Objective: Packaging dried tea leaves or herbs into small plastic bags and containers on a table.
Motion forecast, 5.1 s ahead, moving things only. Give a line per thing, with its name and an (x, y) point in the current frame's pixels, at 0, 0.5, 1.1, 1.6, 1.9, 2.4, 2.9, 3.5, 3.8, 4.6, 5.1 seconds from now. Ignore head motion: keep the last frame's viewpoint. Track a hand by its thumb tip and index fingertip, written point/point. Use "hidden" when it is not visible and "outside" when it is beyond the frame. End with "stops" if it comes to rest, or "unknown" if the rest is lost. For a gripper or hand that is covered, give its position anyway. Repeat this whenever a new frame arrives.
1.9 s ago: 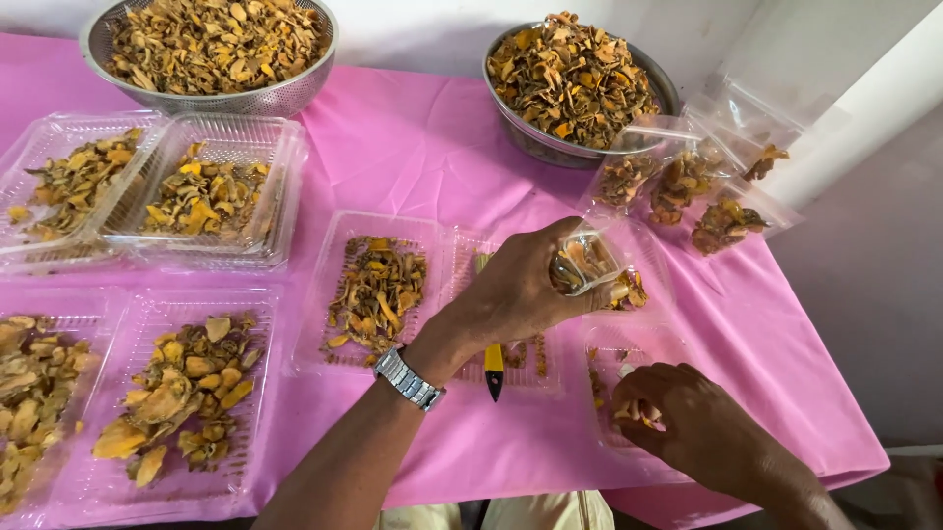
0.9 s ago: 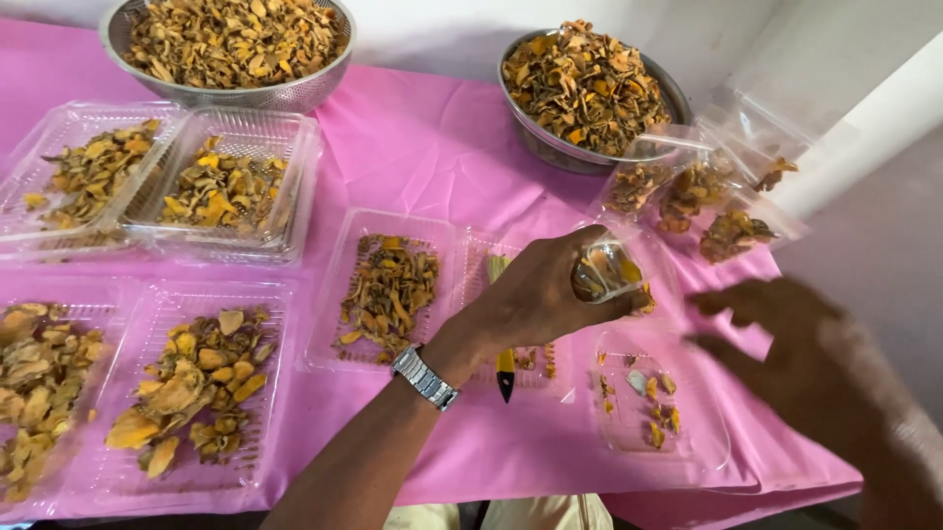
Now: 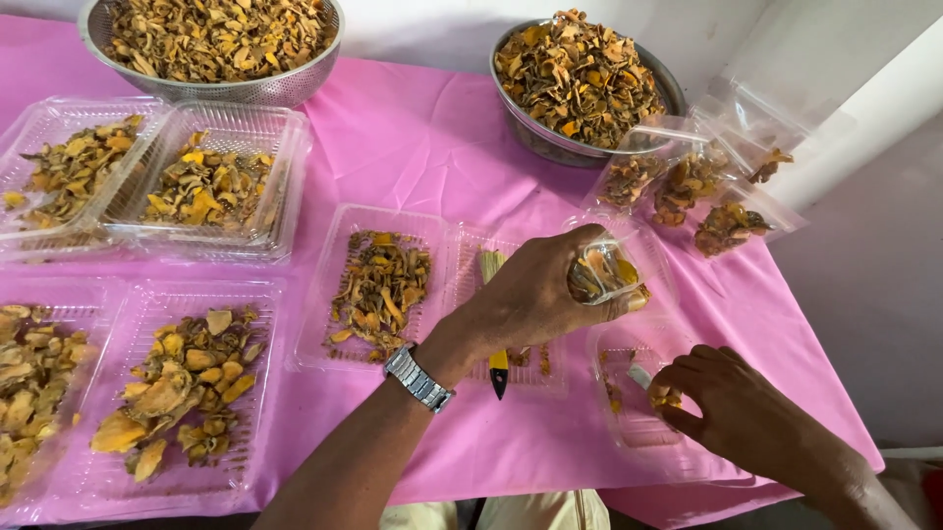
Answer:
pinch of dried herb pieces: (663, 395) (669, 357) (629, 232) hidden hidden hidden hidden hidden hidden hidden hidden
left hand: (632, 314)/(620, 265) (632, 314)/(617, 249) (631, 310)/(615, 242) (630, 309)/(608, 269) (633, 311)/(617, 267) (632, 315)/(623, 261) (631, 311)/(627, 259) (646, 316)/(624, 284) (637, 315)/(624, 278) (632, 324)/(627, 267) (638, 321)/(622, 284)
right hand: (653, 413)/(653, 402) (675, 369)/(667, 349) (647, 249)/(638, 215) (666, 245)/(652, 231) (650, 389)/(644, 340) (609, 399)/(596, 358) (598, 393)/(600, 390) (694, 315)/(691, 290) (663, 265)/(664, 249) (648, 376)/(650, 367) (641, 363)/(635, 354)

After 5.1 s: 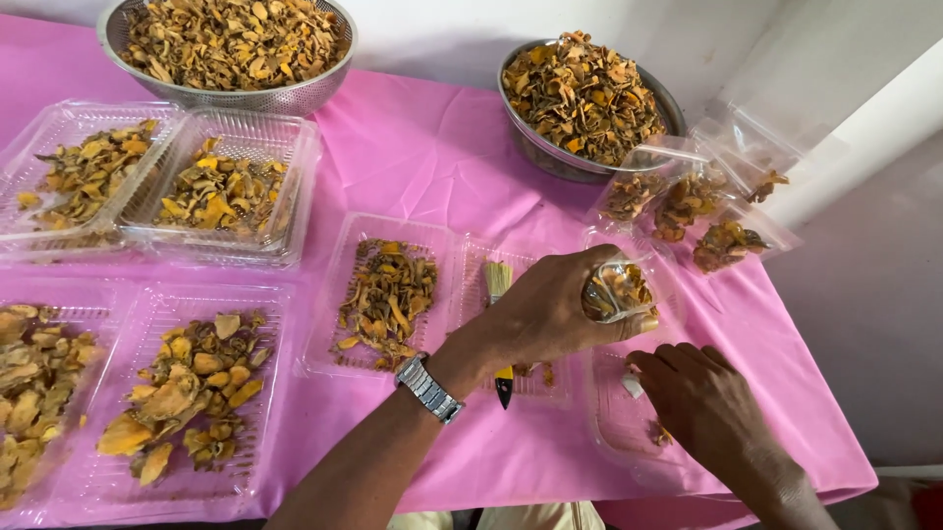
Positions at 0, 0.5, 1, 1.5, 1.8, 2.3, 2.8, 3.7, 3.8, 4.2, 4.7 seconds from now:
small clear zip bag of dried herbs: (617, 291) (617, 292) (620, 293) (617, 292) (619, 297) (618, 295) (620, 295) (619, 310) (617, 316) (602, 323) (566, 383)
left hand: (645, 334)/(628, 297) (646, 331)/(627, 297) (651, 332)/(627, 304) (644, 331)/(625, 303) (644, 341)/(636, 283) (644, 338)/(632, 290) (646, 336)/(639, 277) (658, 343)/(668, 328) (647, 344)/(659, 342) (649, 330)/(646, 337) (655, 326)/(665, 323)
right hand: (642, 376)/(636, 367) (635, 381)/(637, 371) (699, 318)/(700, 311) (698, 297)/(696, 286) (677, 431)/(681, 400) (664, 434)/(675, 428) (681, 407)/(685, 409) (686, 308)/(662, 282) (680, 328)/(643, 294) (646, 362)/(618, 341) (596, 404)/(555, 393)

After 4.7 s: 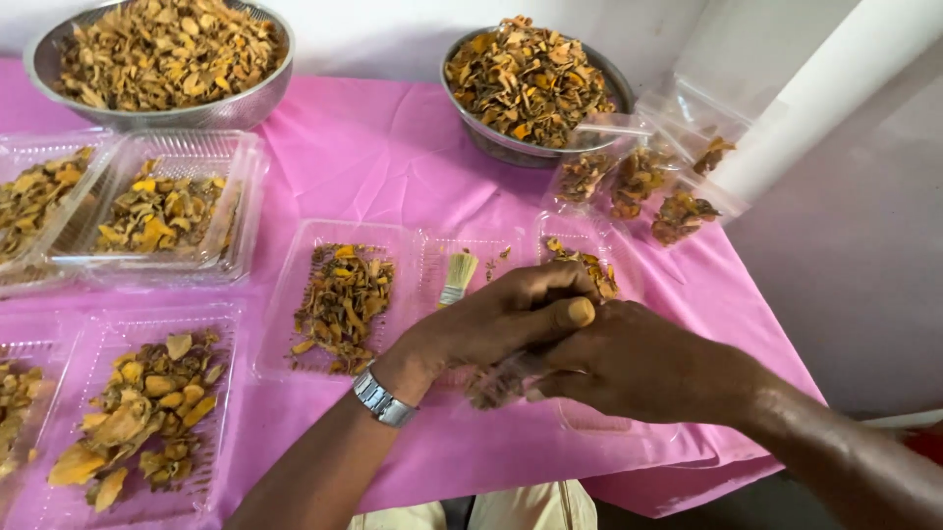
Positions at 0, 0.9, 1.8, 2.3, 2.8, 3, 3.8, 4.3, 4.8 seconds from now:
small clear zip bag of dried herbs: (516, 368) (554, 246) (556, 264) (570, 244) (578, 242) (573, 243) (583, 247) (569, 261) (556, 270)
left hand: (588, 304)/(610, 300) (570, 277)/(586, 242) (575, 304)/(583, 292) (581, 291)/(576, 259) (580, 305)/(573, 265) (575, 291)/(571, 260) (574, 295)/(554, 267) (559, 273)/(572, 230) (560, 261)/(563, 251)
right hand: (549, 386)/(510, 379) (578, 254)/(568, 243) (592, 252)/(598, 240) (608, 227)/(621, 221) (614, 236)/(622, 229) (615, 243)/(620, 234) (636, 228)/(635, 227) (598, 258)/(594, 255) (586, 257)/(585, 260)

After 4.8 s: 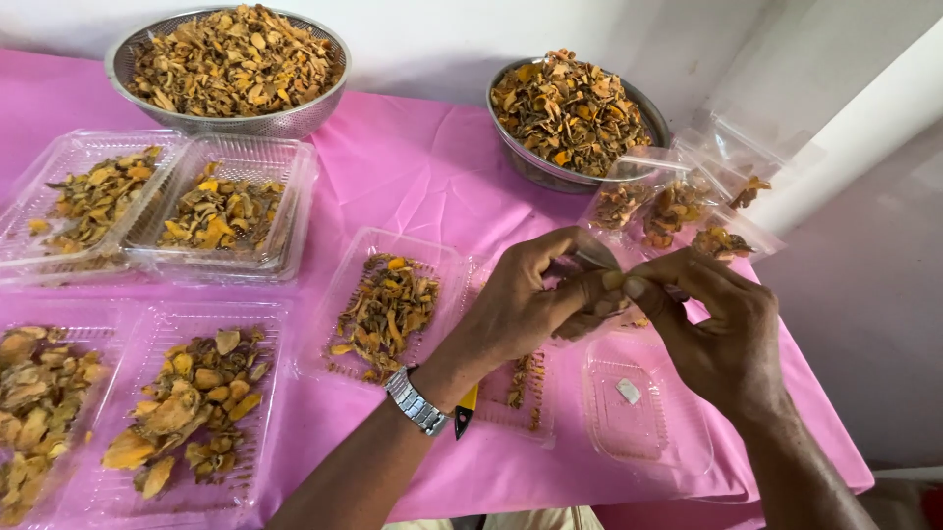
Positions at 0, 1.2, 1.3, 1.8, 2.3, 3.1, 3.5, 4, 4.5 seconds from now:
small clear zip bag of dried herbs: (597, 291) (838, 213) (852, 208) (768, 228) (725, 238) stops
left hand: (609, 284)/(611, 274) (574, 241)/(615, 249) (569, 236)/(612, 250) (566, 236)/(605, 255) (584, 244)/(609, 264) (586, 245)/(607, 267) (586, 247)/(606, 273) (589, 249)/(599, 287) (532, 208)/(542, 182)

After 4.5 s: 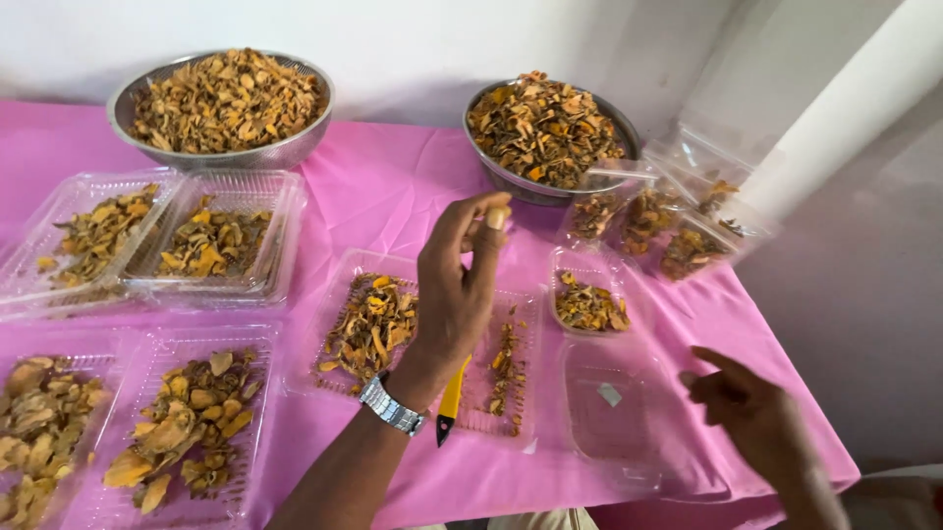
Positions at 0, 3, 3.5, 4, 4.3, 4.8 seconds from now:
empty clear zip bag: hidden (473, 482) (526, 436) (509, 490) (524, 466) (531, 509)
left hand: (496, 227)/(506, 202) (404, 456)/(392, 475) (523, 502)/(524, 472) (512, 475)/(465, 495) (509, 467)/(501, 480) (534, 483)/(505, 519)

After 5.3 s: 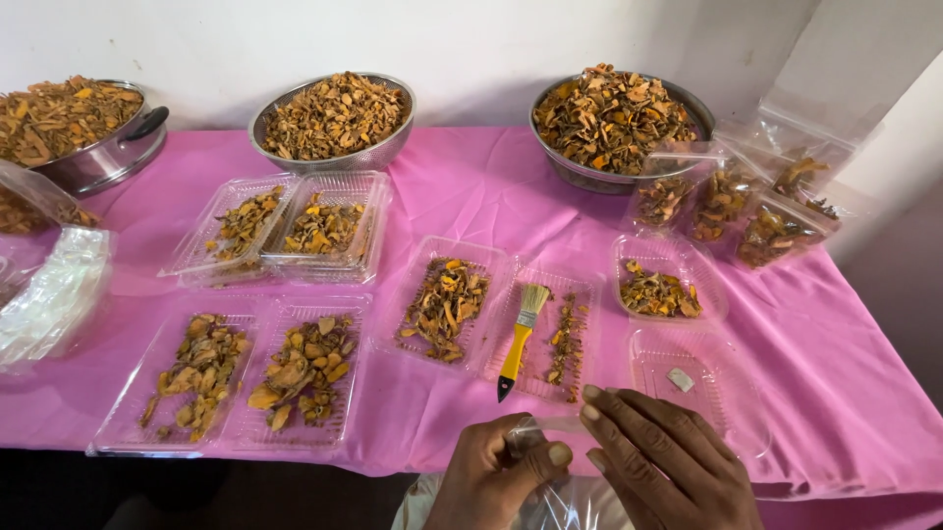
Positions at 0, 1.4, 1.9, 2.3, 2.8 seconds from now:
empty clear zip bag: (563, 471) (569, 482) (585, 489) (587, 497) (573, 513)
left hand: (572, 447)/(553, 481) (576, 450)/(530, 482) (553, 469)/(552, 464) (556, 473)/(560, 466) (591, 525)/(614, 498)
right hand: (591, 446)/(588, 410) (592, 474)/(592, 439) (607, 459)/(607, 448) (617, 466)/(610, 466) (628, 510)/(615, 478)

